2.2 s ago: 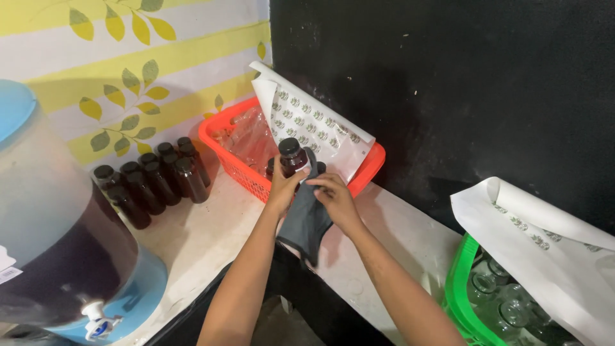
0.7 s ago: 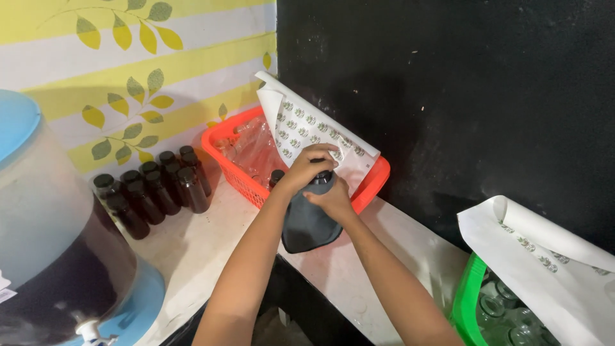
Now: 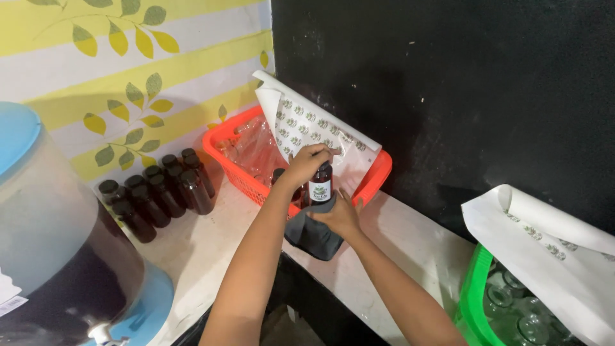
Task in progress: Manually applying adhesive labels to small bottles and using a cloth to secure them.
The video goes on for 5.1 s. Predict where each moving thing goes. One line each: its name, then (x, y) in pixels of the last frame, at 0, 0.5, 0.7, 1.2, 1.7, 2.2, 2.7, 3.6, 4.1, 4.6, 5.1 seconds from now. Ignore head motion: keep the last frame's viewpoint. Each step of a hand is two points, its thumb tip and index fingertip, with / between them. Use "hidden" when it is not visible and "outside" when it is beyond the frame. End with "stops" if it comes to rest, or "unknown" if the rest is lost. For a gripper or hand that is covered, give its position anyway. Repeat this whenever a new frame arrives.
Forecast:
dark labeled bottle with black cap: (320, 185) (320, 178) (318, 180) (317, 182) (320, 182) (319, 178) (319, 176) (321, 172) (319, 167) (317, 174) (316, 175)
dark gray cloth with yellow underside: (313, 229) (308, 208) (307, 209) (307, 222) (312, 216) (313, 205) (315, 202) (312, 204) (309, 193) (308, 201) (308, 207)
left hand: (335, 156)/(337, 163) (330, 155)/(333, 162) (330, 156)/(333, 162) (329, 152)/(331, 157) (331, 150)/(336, 156) (324, 149)/(332, 163) (325, 149)/(333, 162) (327, 142)/(325, 141) (330, 140)/(333, 156) (336, 145)/(333, 154) (332, 146)/(330, 153)
right hand: (305, 217)/(327, 199) (296, 185)/(316, 169) (297, 192)/(321, 176) (298, 213)/(328, 190) (302, 204)/(324, 176) (317, 177)/(314, 174) (325, 164)/(320, 165) (297, 168)/(317, 148) (302, 175)/(324, 159) (302, 190)/(324, 176) (300, 200)/(329, 184)

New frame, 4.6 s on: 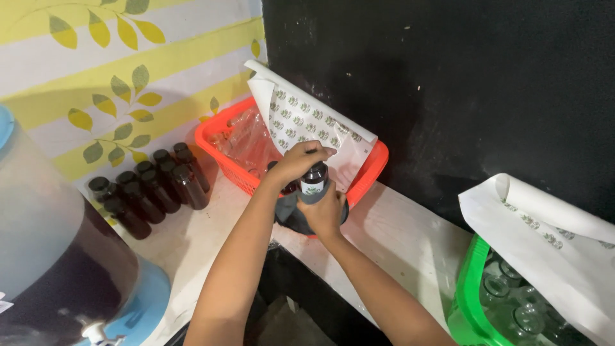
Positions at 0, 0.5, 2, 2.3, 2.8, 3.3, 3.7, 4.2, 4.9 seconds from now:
dark labeled bottle with black cap: (313, 183) (313, 183) (323, 211) (322, 202) (322, 201) (322, 213) (322, 206) (323, 208) (323, 201)
dark gray cloth with yellow underside: (304, 211) (304, 218) (318, 258) (317, 238) (312, 235) (315, 255) (318, 245) (310, 238) (314, 238)
left hand: (334, 152)/(330, 161) (329, 152)/(327, 159) (338, 175)/(338, 186) (333, 170)/(335, 177) (333, 174)/(334, 179) (337, 182)/(339, 190) (334, 178)/(335, 185) (338, 185)/(335, 187) (334, 182)/(332, 189)
right hand: (298, 200)/(321, 183) (295, 210)/(326, 192) (307, 249)/(330, 219) (299, 216)/(318, 181) (297, 216)/(320, 192) (304, 246)/(327, 217) (294, 224)/(318, 190) (298, 221)/(323, 200) (298, 216)/(317, 180)

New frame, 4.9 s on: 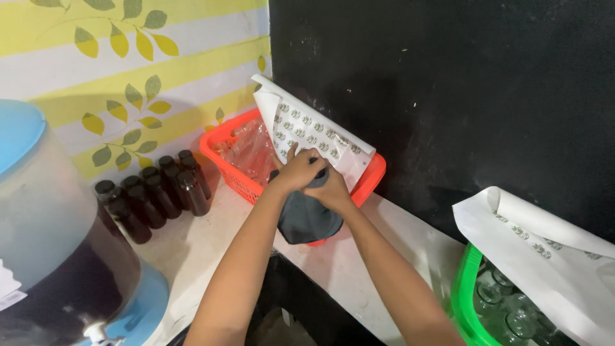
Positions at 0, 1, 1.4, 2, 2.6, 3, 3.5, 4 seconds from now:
left hand: (326, 161)/(324, 168) (324, 160)/(324, 165) (327, 162)/(324, 164) (320, 148)/(327, 158) (320, 151)/(327, 155) (315, 152)/(327, 163) (320, 155)/(326, 163) (320, 156)/(325, 163)
right hand: (295, 192)/(312, 164) (292, 182)/(313, 162) (294, 194)/(318, 177) (291, 206)/(314, 190) (313, 181)/(312, 165) (323, 166)/(319, 166) (297, 189)/(304, 167) (293, 196)/(312, 177)

